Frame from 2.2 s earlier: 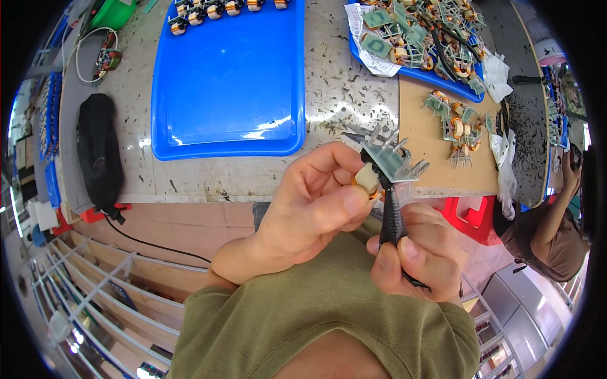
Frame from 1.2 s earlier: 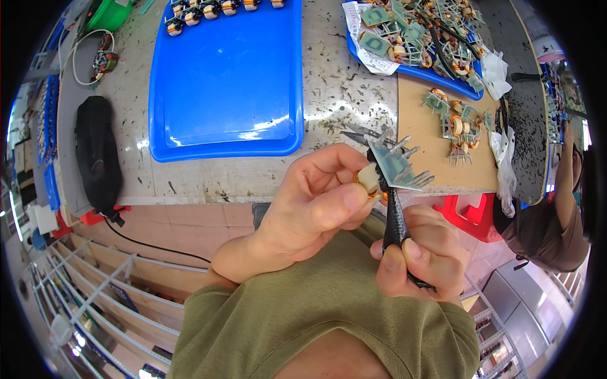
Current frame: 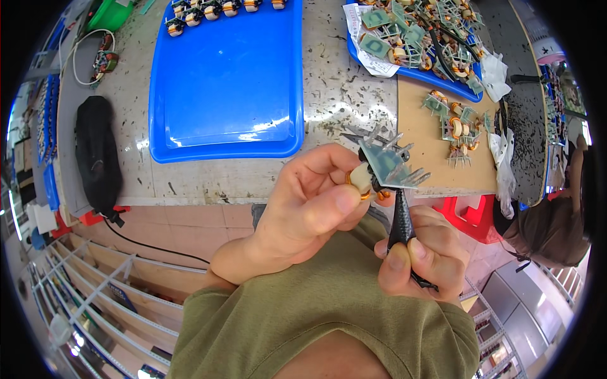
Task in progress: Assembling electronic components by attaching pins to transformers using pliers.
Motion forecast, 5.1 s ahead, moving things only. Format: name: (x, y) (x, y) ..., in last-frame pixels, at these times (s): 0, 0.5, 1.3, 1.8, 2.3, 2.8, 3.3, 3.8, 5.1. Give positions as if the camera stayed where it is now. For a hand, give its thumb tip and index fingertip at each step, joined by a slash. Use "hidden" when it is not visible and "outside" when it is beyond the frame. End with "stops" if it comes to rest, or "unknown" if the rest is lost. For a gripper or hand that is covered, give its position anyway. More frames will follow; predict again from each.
copper coil transformer with green pin board: (378, 171) (376, 173) (381, 176) (386, 173) (385, 177) (385, 172) (388, 171) (392, 175) (310, 177)
black cone-shaped glue bag: (402, 228) (405, 228) (408, 232) (409, 229) (411, 234) (412, 237) (411, 225) (412, 226) (399, 264)
left hand: (347, 194)/(380, 161) (346, 195)/(375, 169) (351, 201)/(377, 177) (339, 169)/(385, 184) (329, 156)/(392, 198) (335, 160)/(390, 190) (348, 184)/(389, 173) (362, 201)/(392, 167) (245, 188)/(351, 211)
right hand: (371, 246)/(413, 243) (374, 243)/(415, 241) (381, 247)/(422, 247) (377, 243)/(422, 244) (381, 244)/(425, 250) (384, 248)/(427, 250) (385, 237)/(428, 240) (381, 240)/(427, 244) (373, 288)/(438, 289)

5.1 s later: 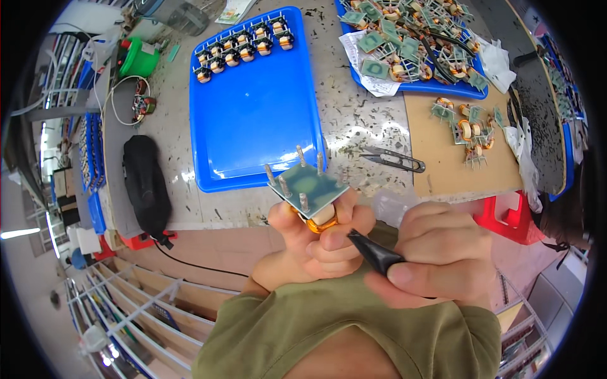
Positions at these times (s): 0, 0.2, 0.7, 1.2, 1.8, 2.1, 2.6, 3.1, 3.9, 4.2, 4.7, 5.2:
copper coil transformer with green pin board: (311, 194) (319, 190) (347, 178) (351, 182) (357, 183) (352, 184) (358, 183) (359, 175) (354, 166) (353, 169) (355, 179) (356, 180)
black cone-shaped glue bag: (381, 257) (375, 252) (372, 235) (373, 234) (379, 231) (380, 229) (372, 231) (378, 234) (419, 240) (384, 244) (373, 229) (379, 226)
left hand: (267, 206)/(341, 217) (275, 205)/(349, 210) (315, 208)/(350, 169) (336, 216)/(335, 175) (340, 215)/(343, 176) (335, 216)/(341, 177) (334, 213)/(344, 174) (333, 201)/(351, 175) (346, 200)/(343, 164) (352, 197)/(322, 171) (348, 207)/(339, 201) (351, 206)/(341, 205)
right hand: (367, 280)/(411, 276) (361, 274)/(408, 271) (358, 245)/(385, 245) (366, 248)/(386, 250) (373, 248)/(390, 246) (372, 244)/(392, 242) (360, 237)/(383, 241) (366, 243)/(393, 242) (394, 273)/(431, 249) (365, 267)/(396, 252) (357, 247)/(383, 243) (363, 245)/(388, 239)

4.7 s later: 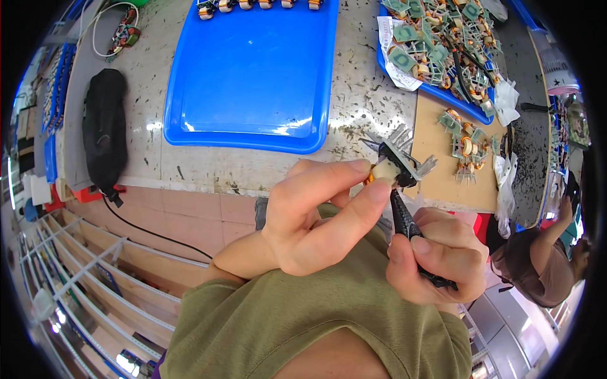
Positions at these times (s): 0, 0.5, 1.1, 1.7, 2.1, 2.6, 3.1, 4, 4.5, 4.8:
copper coil transformer with green pin board: (394, 165) (402, 165) (403, 162) (401, 163) (396, 159) (395, 165) (384, 171) (366, 169) (372, 137) (408, 162)
black cone-shaped glue bag: (406, 226) (410, 223) (406, 222) (405, 221) (404, 218) (421, 218) (412, 215) (411, 218) (412, 229) (412, 219)
left hand: (369, 194)/(379, 187) (376, 194)/(383, 193) (375, 192)/(382, 189) (374, 182)/(387, 186) (372, 180)/(382, 182) (351, 182)/(377, 197) (347, 194)/(370, 209) (342, 199)/(357, 203) (318, 167)/(374, 148) (303, 169)/(390, 172)
right hand: (377, 242)/(420, 243) (382, 241)/(425, 240) (381, 238)/(421, 239) (382, 236)/(421, 238) (385, 237)/(425, 238) (392, 238)/(437, 238) (397, 224)/(432, 237) (387, 243)/(430, 240) (384, 242)/(432, 251) (386, 232)/(429, 237)

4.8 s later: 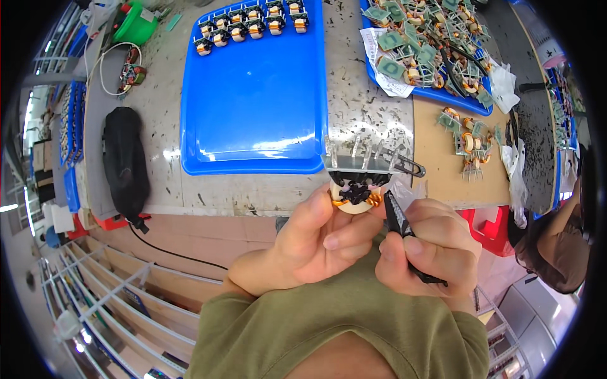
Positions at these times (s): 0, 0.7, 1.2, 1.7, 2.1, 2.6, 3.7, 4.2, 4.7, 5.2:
copper coil transformer with green pin board: (358, 183) (360, 193) (360, 191) (353, 178) (289, 87) (204, 66) stops
black cone-shaped glue bag: (398, 226) (400, 229) (397, 229) (435, 236) (469, 203) (481, 192) (425, 157) (418, 162) (426, 168) (461, 172)
left hand: (297, 191)/(379, 184) (308, 216)/(388, 189) (314, 213)/(383, 201) (297, 189)/(383, 189) (292, 112)/(275, 91) (203, 81)/(200, 76) (327, 136)/(320, 92) (386, 201)/(381, 195) (391, 189)/(401, 176) (425, 213)/(426, 209)
right hand: (378, 239)/(413, 241) (375, 246)/(410, 249) (376, 245)/(413, 249) (395, 260)/(447, 257) (444, 215)/(482, 217) (475, 195)/(490, 203) (429, 175)/(438, 151) (437, 158)/(446, 156) (406, 187)/(376, 152) (457, 184)/(434, 200)

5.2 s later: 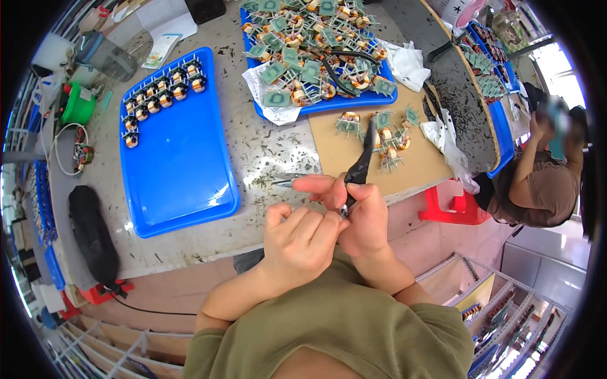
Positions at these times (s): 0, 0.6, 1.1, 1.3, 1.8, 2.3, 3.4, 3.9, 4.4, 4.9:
copper coil transformer with green pin board: (349, 123) (351, 121) (338, 161) (331, 155) (266, 190) (239, 209) (241, 224) (240, 226) (241, 225) (259, 220)
black cone-shaped glue bag: (358, 171) (418, 169) (387, 167) (388, 168) (363, 172) (304, 245) (269, 246) (276, 246) stops
left hand: (336, 221)/(333, 217) (342, 136)/(348, 119) (331, 170)/(344, 149) (327, 168)/(331, 148) (264, 214)/(258, 171) (246, 235)/(227, 210) (260, 253)/(219, 226) (258, 256)/(218, 228) (259, 255)/(220, 226) (229, 233)/(271, 209)
right hand: (356, 184)/(337, 207) (425, 174)/(403, 190) (390, 181)/(388, 158) (391, 181)/(395, 160) (382, 178)/(364, 170) (298, 271)/(307, 247) (267, 266)/(265, 255) (268, 270)/(273, 264) (273, 268)/(281, 260) (272, 268)/(280, 261)

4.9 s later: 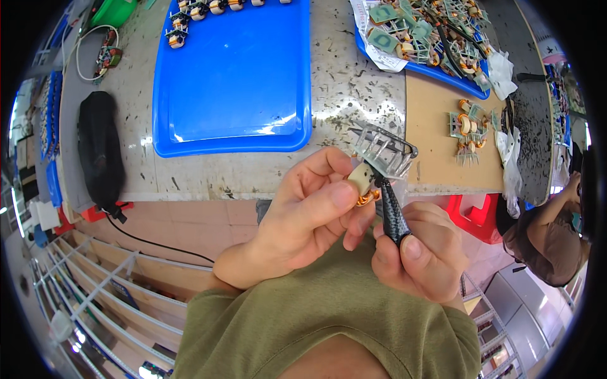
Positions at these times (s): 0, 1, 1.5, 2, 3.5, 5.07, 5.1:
black cone-shaped glue bag: (394, 218) (386, 226) (387, 230) (389, 225) (391, 224) (408, 227) (410, 227)
left hand: (345, 182)/(371, 161) (341, 182)/(371, 172) (341, 179)/(372, 180) (341, 174)/(374, 178) (325, 186)/(354, 178) (333, 150)/(379, 179) (334, 149)/(379, 178)

